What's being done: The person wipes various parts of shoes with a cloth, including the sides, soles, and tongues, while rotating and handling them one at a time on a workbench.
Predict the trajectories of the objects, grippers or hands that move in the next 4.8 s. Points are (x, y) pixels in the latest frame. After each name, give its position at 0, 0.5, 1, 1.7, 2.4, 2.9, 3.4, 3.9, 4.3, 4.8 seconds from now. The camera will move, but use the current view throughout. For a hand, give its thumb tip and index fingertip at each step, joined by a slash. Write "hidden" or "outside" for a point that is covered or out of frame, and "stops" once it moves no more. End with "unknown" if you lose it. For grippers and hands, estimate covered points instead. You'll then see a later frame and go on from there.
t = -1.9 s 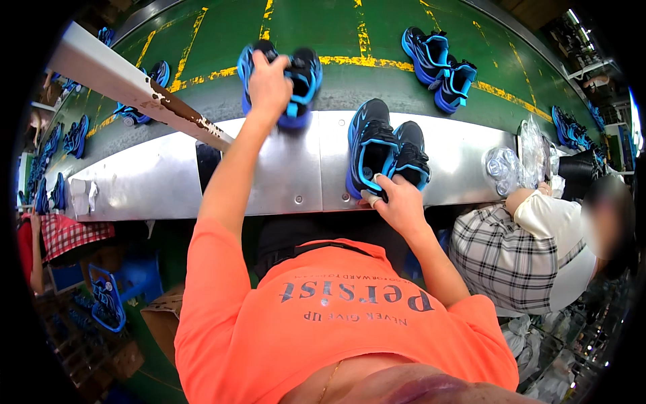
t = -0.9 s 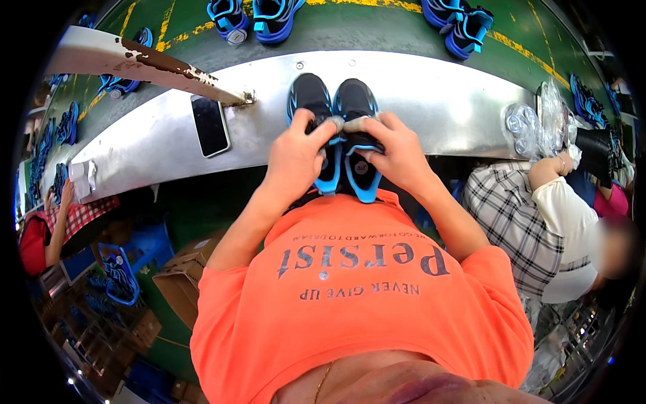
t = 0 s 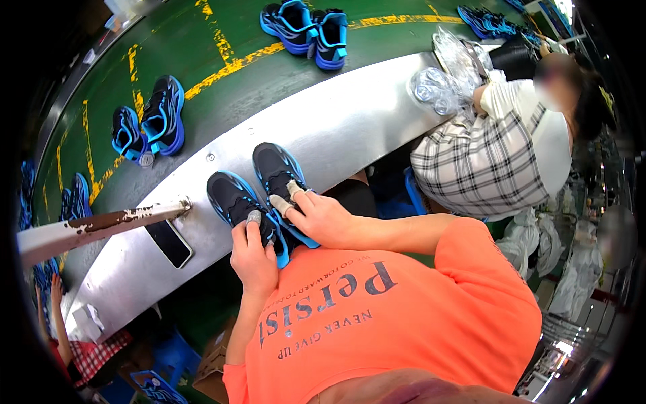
black and blue sneaker: (240, 209) (240, 210) (240, 207) (243, 204) (246, 199) (252, 203) stops
left hand: (265, 244)/(256, 219) (258, 240)/(251, 220) (274, 237)/(265, 224) (258, 211)/(252, 206) (271, 208)/(265, 197) (312, 219)/(318, 219) (315, 217)/(324, 210) stops
right hand: (300, 217)/(278, 197) (296, 221)/(277, 196) (295, 229)/(277, 215) (295, 210)/(284, 203) (304, 203)/(288, 193) (309, 203)/(290, 189) (310, 203)/(294, 193) (306, 200)/(292, 186) (306, 204)/(290, 190) (304, 206)/(296, 201)

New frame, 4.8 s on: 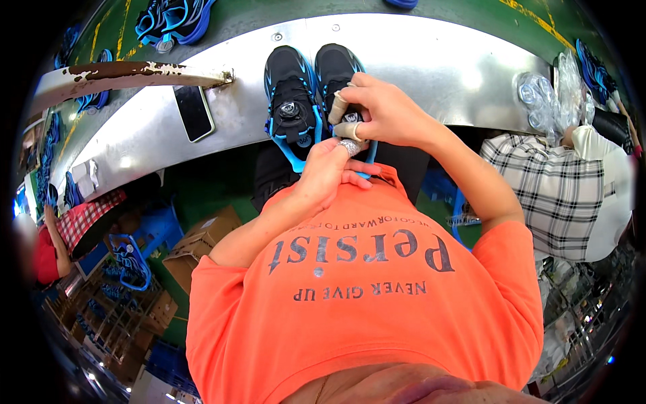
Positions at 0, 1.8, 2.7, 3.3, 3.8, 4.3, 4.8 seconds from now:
black and blue sneaker: (293, 104) (299, 110) (301, 118) (302, 118) (302, 118) (291, 107) (297, 99)
left hand: (355, 141)/(365, 140) (310, 142)/(317, 128) (305, 131)/(304, 101) (307, 127)/(301, 105) (309, 135)/(310, 110) (300, 164)/(313, 158) (300, 140)/(316, 139)
right hand: (349, 130)/(343, 120) (277, 83)/(266, 62) (274, 74)/(264, 62) (276, 74)/(268, 62) (277, 76)/(269, 65) (302, 129)/(277, 121) (303, 121)/(290, 109)

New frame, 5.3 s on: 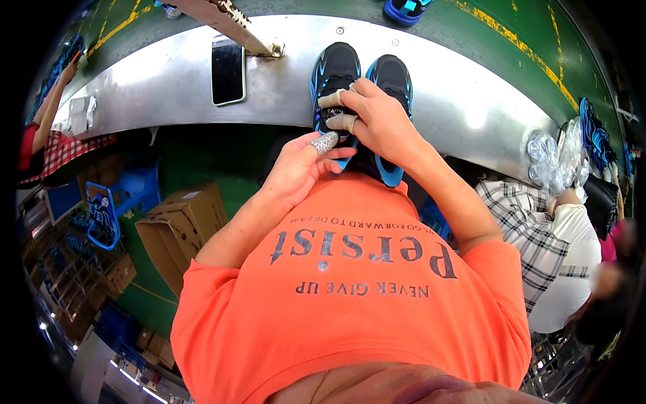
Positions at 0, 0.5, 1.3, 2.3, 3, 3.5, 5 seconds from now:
black and blue sneaker: (335, 99) (331, 106) (324, 118) (314, 130) (325, 112) (331, 93) (328, 118)
left hand: (328, 135)/(340, 133) (306, 139)/(302, 113) (286, 121)/(304, 104) (279, 142)/(294, 132) (270, 138)/(281, 128) (316, 135)/(327, 123) (323, 161)/(332, 163)
right hand: (336, 122)/(327, 104) (407, 110)/(412, 93) (342, 95)/(324, 75) (305, 64)/(303, 45) (320, 53)/(316, 42) (343, 114)/(320, 95) (337, 134)/(330, 118)

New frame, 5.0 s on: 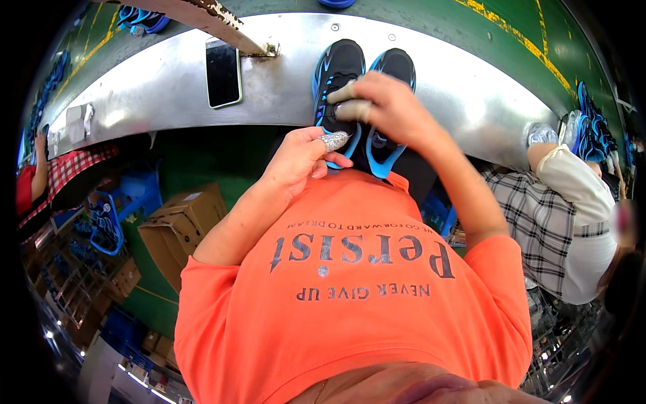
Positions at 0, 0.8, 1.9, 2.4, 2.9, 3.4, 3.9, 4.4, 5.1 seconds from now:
black and blue sneaker: (338, 99) (340, 97) (328, 84) (329, 36) outside stops
black and blue sneaker: (389, 109) (389, 109) (376, 105) (381, 60) outside stops
black and blue sneaker: hidden hidden outside outside outside (341, 39) (346, 90) stops
black and blue sneaker: (337, 3) (337, 3) outside (447, 18) (466, 43) (423, 62) (402, 83) (425, 86) (429, 89)
left hand: (336, 137)/(344, 141) (331, 134)/(344, 137) (359, 164)/(365, 141) (361, 80)/(351, 76) outside (337, 96)/(335, 82) (273, 119)/(278, 118) (310, 100)/(313, 100) (313, 103)/(317, 103)
right hand: (349, 105)/(342, 92) (353, 123)/(334, 103) (285, 4)/outside (432, 31)/(449, 27) (450, 65)/(465, 62) (403, 105)/(413, 95) (386, 137)/(395, 125) (403, 145)/(414, 133) (408, 143)/(419, 135)

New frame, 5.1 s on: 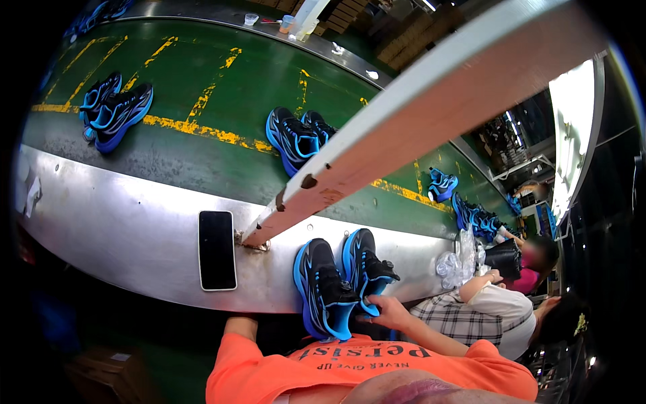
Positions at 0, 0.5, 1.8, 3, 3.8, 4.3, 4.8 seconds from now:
black and blue sneaker: (324, 288) (324, 288) (292, 290) (284, 287) (279, 295) (273, 288) (273, 288)
black and blue sneaker: (366, 270) (347, 274) (351, 287) (350, 300) (353, 306) (348, 301) (351, 290)
left hand: (241, 285)/(243, 284) (237, 319)/(235, 315) (313, 334)/(321, 323) (317, 312)/(311, 296) (320, 321)/(319, 302) (347, 343)/(350, 332) (348, 323)/(349, 319)
right hand: (360, 319)/(367, 309) (355, 318)/(356, 306) (359, 312)/(349, 298) (359, 311)/(348, 294) (358, 326)/(351, 312) (353, 320)/(349, 305) (359, 313)/(354, 299)

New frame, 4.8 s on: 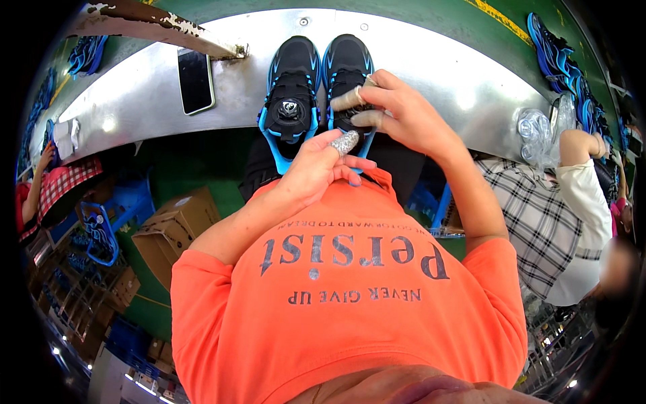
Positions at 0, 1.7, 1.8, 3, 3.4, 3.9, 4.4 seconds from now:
black and blue sneaker: (292, 98) (292, 98) (292, 98) (297, 113) (296, 111) (292, 114) (290, 99)
left hand: (345, 140)/(356, 136) (355, 123)/(365, 125) (356, 122)/(366, 123) (293, 125)/(293, 94) (296, 127)/(294, 96) (290, 139)/(301, 113) (279, 141)/(294, 136)
right hand: (353, 126)/(347, 103) (358, 110)/(352, 87) (357, 110)/(354, 85) (271, 73)/(260, 59) (271, 72)/(263, 59) (276, 69)/(262, 59) (293, 126)/(269, 110)

